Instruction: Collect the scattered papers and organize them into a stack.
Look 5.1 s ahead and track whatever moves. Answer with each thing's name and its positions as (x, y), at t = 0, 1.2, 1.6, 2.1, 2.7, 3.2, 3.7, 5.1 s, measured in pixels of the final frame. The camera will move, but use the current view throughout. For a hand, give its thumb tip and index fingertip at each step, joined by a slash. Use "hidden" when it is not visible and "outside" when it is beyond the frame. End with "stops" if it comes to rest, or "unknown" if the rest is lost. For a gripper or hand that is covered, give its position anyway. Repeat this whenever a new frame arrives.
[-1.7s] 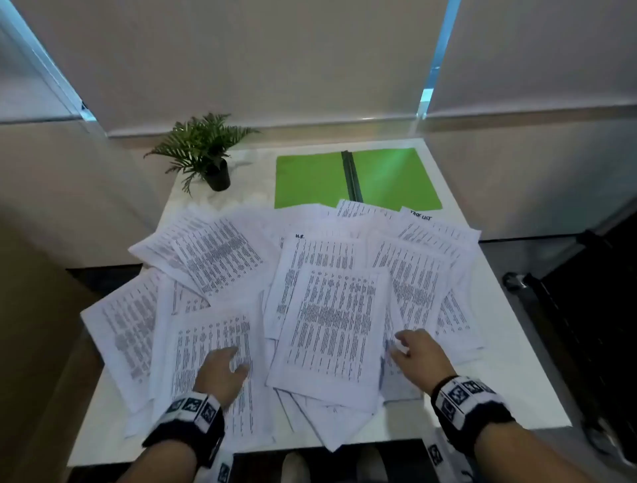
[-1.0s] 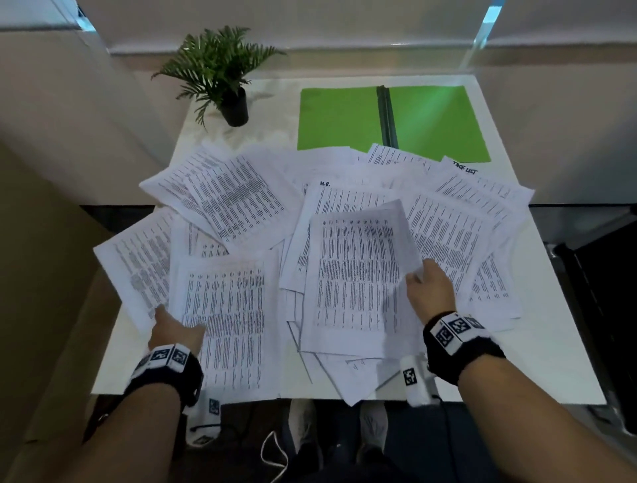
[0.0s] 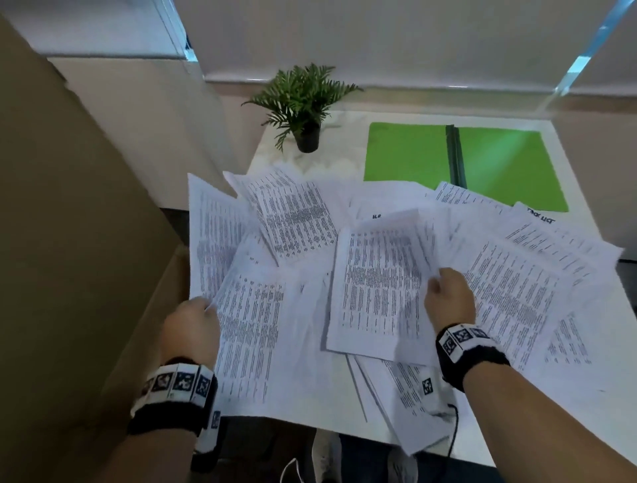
stack of printed papers: (383, 287) (392, 325) (364, 317) (360, 319) (383, 329) (387, 243) (366, 263) (362, 280)
printed sheet: (508, 299) (508, 299) (518, 315) (489, 277) hidden hidden hidden hidden
left hand: (206, 305)/(211, 315) (323, 306)/(311, 309) (333, 324)/(321, 306) (341, 327)/(324, 323) (348, 315)/(328, 304) (332, 287)/(335, 265) (308, 304)/(307, 277) (309, 245)/(278, 231)
right hand: (438, 277)/(437, 282) (454, 320)/(453, 300) (512, 313)/(522, 300) (541, 300)/(539, 295) (439, 329)/(430, 324) (454, 272)/(465, 233) (445, 300)/(439, 247) (427, 258)/(421, 218)

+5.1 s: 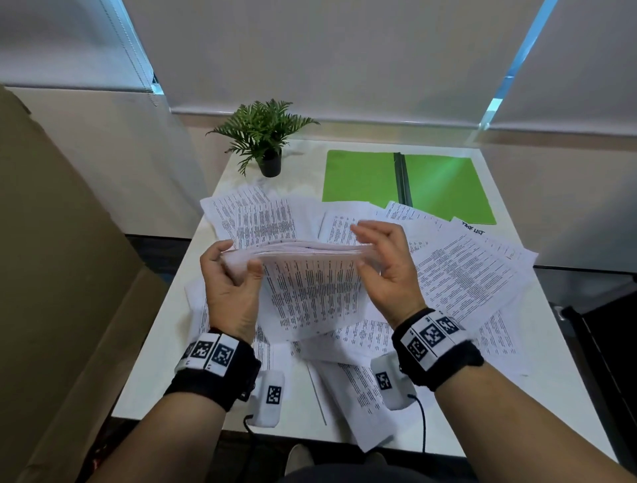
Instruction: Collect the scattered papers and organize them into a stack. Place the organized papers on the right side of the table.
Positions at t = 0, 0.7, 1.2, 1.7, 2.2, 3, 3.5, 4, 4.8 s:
stack of printed papers: (309, 284) (317, 279) (319, 270) (363, 311) (332, 308) (465, 330) (506, 367) (513, 365) (519, 363)
printed sheet with black handwritten note: (465, 274) (465, 274) (465, 274) (465, 274) (436, 268) (418, 268) stops
left hand: (259, 254)/(231, 243) (276, 294)/(262, 266) (284, 293)/(274, 282) (327, 317)/(318, 302) (298, 319)/(289, 310) (438, 327)/(415, 313) (472, 359)/(453, 349) (479, 354)/(447, 344) (470, 358)/(455, 339)
right hand: (363, 262)/(354, 228) (361, 284)/(363, 259) (358, 291)/(362, 264) (487, 330)/(504, 315) (432, 328)/(441, 303) (514, 352)/(509, 339) (553, 378)/(562, 378) (575, 381)/(570, 375) (544, 353)/(545, 337)

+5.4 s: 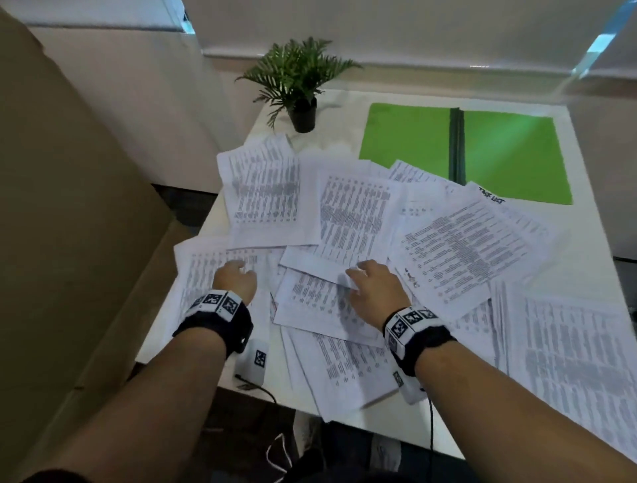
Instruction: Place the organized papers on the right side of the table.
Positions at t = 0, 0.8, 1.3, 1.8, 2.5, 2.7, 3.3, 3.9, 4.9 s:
stack of printed papers: (219, 284) (230, 303) (237, 285) (174, 287) (279, 216) (279, 215) (248, 177) (327, 231) (352, 299)
printed sheet with black handwritten note: (465, 251) (465, 251) (465, 251) (465, 251) (463, 241) (421, 222) (344, 263) hidden hidden
small bunch of printed sheets: (267, 192) (267, 192) (267, 192) (267, 192) (267, 192) (247, 154) (261, 120) hidden hidden
left hand: (249, 273)/(241, 264) (210, 294)/(201, 289) (188, 260)/(198, 280) (134, 280)/(120, 216) (249, 199)/(240, 207) (244, 209)/(241, 202) (212, 167)/(207, 168) (273, 224)/(274, 216) (253, 284)/(248, 286)
right hand: (352, 290)/(349, 269) (345, 283)/(332, 256) (260, 342)/(251, 314) (320, 276)/(315, 258) (392, 274)/(408, 239) (386, 264)/(381, 238) (377, 272)/(394, 264) (383, 231)/(379, 226) (431, 306)/(427, 297)

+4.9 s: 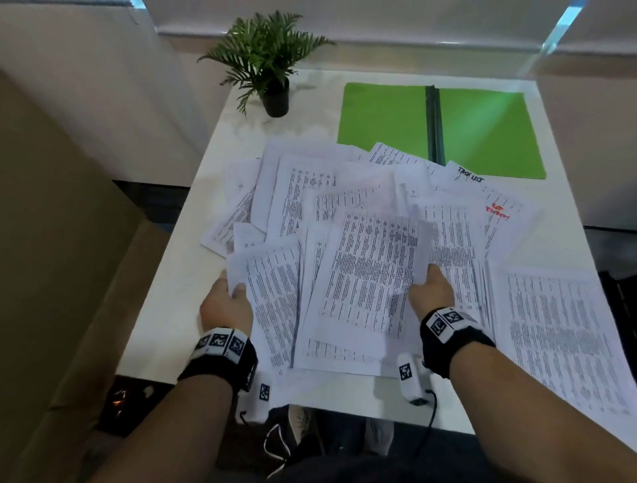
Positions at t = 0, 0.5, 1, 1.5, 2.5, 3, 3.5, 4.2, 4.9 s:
stack of printed papers: (343, 289) (346, 279) (300, 278) (318, 295) (305, 227) (297, 232) (287, 240) (288, 237) (296, 235)
left hand: (239, 283)/(233, 284) (103, 239)/(99, 224) (239, 249)/(229, 245) (278, 287)/(270, 272) (263, 247)/(251, 223) (248, 261)/(253, 228) (250, 248)/(241, 208) (233, 224)/(230, 203) (221, 186)/(220, 191)
right hand: (421, 288)/(416, 280) (412, 274)/(406, 253) (402, 284)/(395, 266) (368, 292)/(365, 282) (377, 238)/(382, 203) (380, 165)/(379, 144) (336, 211)/(291, 165) (354, 194)/(363, 133) (362, 169)/(360, 170)

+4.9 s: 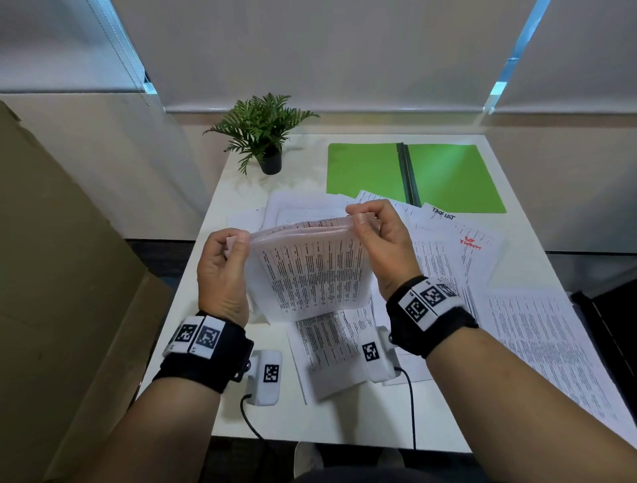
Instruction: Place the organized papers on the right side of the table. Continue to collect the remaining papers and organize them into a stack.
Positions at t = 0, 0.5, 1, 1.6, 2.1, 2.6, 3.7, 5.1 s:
stack of printed papers: (307, 271) (308, 268) (302, 263) (492, 321) (535, 361) (533, 361) (534, 348) (534, 348)
stack of printed papers: (433, 261) (433, 261) (433, 261) (433, 261) (433, 261) (433, 261) (335, 244) (280, 259)
task list sheets with red writing: (465, 241) (465, 241) (465, 241) (465, 241) (465, 241) (465, 241) (418, 234) (402, 249)
left hand: (242, 235)/(242, 239) (269, 288)/(243, 251) (270, 293)/(261, 272) (454, 334)/(445, 319) (510, 384)/(488, 369) (488, 372)/(473, 348) (261, 293)/(230, 267) (239, 301)/(237, 314)
right hand: (356, 215)/(355, 216) (359, 268)/(359, 227) (348, 284)/(343, 277) (561, 351)/(553, 327) (618, 394)/(607, 362) (598, 393)/(597, 362) (393, 260)/(410, 245) (394, 275)/(396, 280)

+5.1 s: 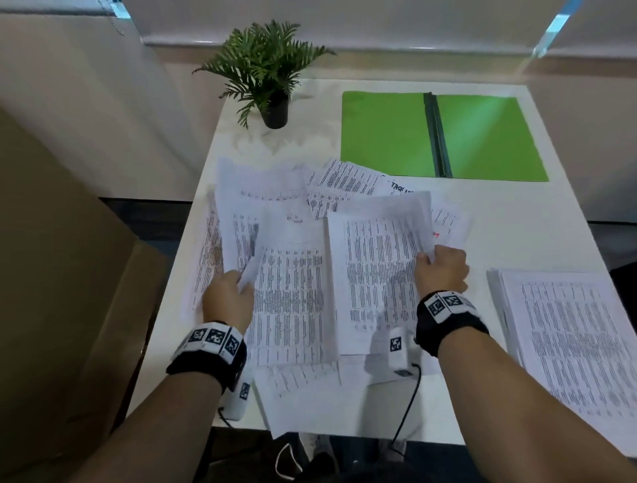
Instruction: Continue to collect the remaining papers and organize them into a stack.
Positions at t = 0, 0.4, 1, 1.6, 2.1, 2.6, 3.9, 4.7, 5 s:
stack of printed papers: (333, 279) (321, 260) (309, 238) (331, 218) (276, 215) (314, 270) (343, 196) (337, 229) (331, 228)
task list sheets with red writing: (438, 217) (438, 217) (438, 217) (438, 217) (399, 264) (425, 225) (388, 103) hidden hidden
left hand: (245, 283)/(243, 298) (210, 286)/(205, 262) (232, 253)/(200, 208) (287, 224)/(281, 192) (223, 238)/(242, 200) (278, 288)/(281, 258) (293, 220)/(263, 164) (293, 248)/(271, 208) (298, 254)/(282, 228)
right hand: (423, 255)/(424, 260) (435, 193)/(431, 184) (374, 223)/(369, 219) (401, 208)/(403, 218) (428, 275)/(450, 268) (478, 230)/(478, 231) (418, 212)/(421, 173) (426, 238)/(432, 185) (394, 252)/(390, 213)

